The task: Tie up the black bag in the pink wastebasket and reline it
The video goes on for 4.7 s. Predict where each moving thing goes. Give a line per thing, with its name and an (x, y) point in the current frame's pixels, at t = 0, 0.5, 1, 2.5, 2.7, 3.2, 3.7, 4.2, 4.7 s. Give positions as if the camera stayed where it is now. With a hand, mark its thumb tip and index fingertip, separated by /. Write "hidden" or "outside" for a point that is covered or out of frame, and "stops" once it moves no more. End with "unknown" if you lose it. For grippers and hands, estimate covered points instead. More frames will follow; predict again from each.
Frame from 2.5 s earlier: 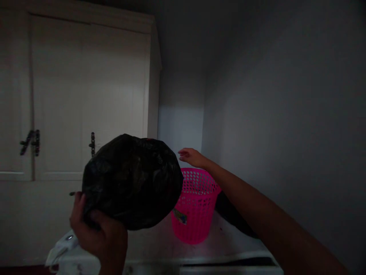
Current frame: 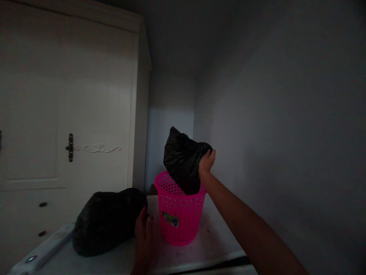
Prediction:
smaller black trash bag: (184, 160) (186, 180) (184, 181) (184, 179) (185, 178) (185, 181) (186, 181) (187, 180) (185, 192)
left hand: (151, 217)/(148, 208) (186, 173)/(181, 171) (176, 174)/(182, 167) (172, 165)/(175, 164) (174, 168)/(179, 168) (169, 172)/(172, 174) (173, 175)/(173, 169) (174, 181)/(171, 172) (153, 200)/(147, 196)
right hand: (210, 150)/(206, 148) (194, 162)/(193, 165) (190, 178)/(185, 173) (195, 174)/(189, 173) (200, 172)/(193, 171) (202, 174)/(197, 174) (198, 174)/(198, 178) (207, 171)/(205, 167) (229, 180)/(223, 177)

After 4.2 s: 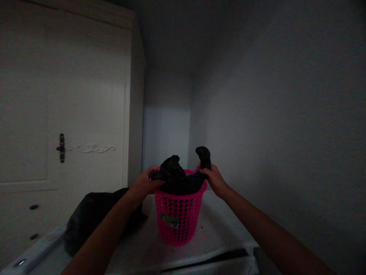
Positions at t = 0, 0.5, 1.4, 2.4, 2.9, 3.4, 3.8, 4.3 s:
smaller black trash bag: (178, 180) (176, 191) (175, 198) (176, 194) (176, 194) (177, 207) (176, 213) (175, 201)
left hand: (165, 181)/(163, 172) (143, 200)/(137, 196) (147, 182)/(147, 180) (157, 175)/(156, 176) (156, 174)/(158, 175) (152, 199)/(154, 199) (148, 216)/(144, 215) (158, 217)/(153, 206)
right hand: (199, 169)/(198, 166) (219, 178)/(214, 175) (207, 198)/(201, 183) (197, 178)/(194, 174) (193, 176)/(192, 181) unknown

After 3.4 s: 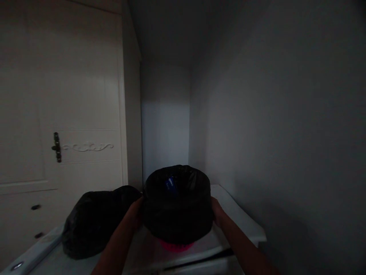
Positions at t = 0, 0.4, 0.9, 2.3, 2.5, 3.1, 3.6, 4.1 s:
smaller black trash bag: (178, 205) (177, 211) (175, 199) (178, 195) stops
left hand: (152, 198)/(154, 197) (147, 216)/(144, 215) (158, 216)/(153, 204) (158, 215)/(159, 207) stops

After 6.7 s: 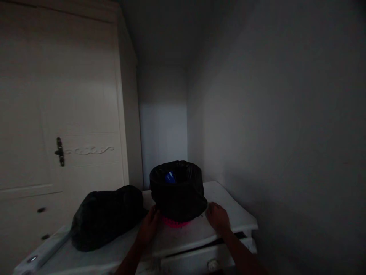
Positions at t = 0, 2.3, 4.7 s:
smaller black trash bag: (177, 191) (175, 192) (176, 171)
left hand: (160, 210)/(160, 204) (148, 204)/(142, 193) (167, 159)/(165, 151)
right hand: (210, 209)/(209, 209) (204, 202)/(204, 192) (184, 160)/(174, 155)

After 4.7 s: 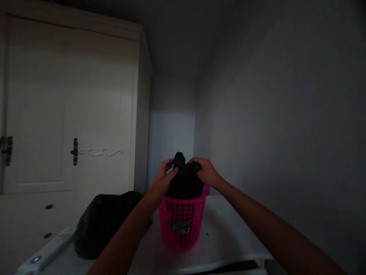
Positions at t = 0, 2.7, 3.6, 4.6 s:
smaller black trash bag: (185, 181) (181, 183) (181, 187) (179, 188)
left hand: (178, 169)/(176, 160) (180, 161)/(180, 166) (179, 168)/(180, 169) (176, 171)/(175, 171)
right hand: (194, 170)/(185, 165) (180, 164)/(180, 163) (182, 171)/(183, 169) (180, 186)/(171, 167)

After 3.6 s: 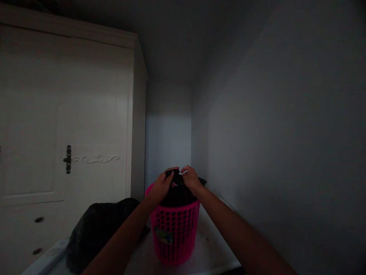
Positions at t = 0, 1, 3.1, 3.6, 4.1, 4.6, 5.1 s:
large full black trash bag: (98, 231) (98, 231) (98, 231) (98, 231) (107, 234) (119, 213) (144, 184)
smaller black trash bag: (177, 192) (176, 194) (229, 168) (230, 209) (219, 216) (213, 230) (213, 230)
left hand: (175, 173)/(177, 174) (172, 177)/(172, 176) (165, 234)/(157, 214) (149, 234)/(149, 224) (122, 246)/(125, 240) (108, 176)/(117, 177) (98, 167)/(97, 161)
right hand: (179, 176)/(179, 173) (177, 191)/(168, 172) (239, 155)/(237, 152) (240, 202)/(240, 197) (226, 237)/(226, 218) (169, 219)/(169, 193) (183, 143)/(182, 136)

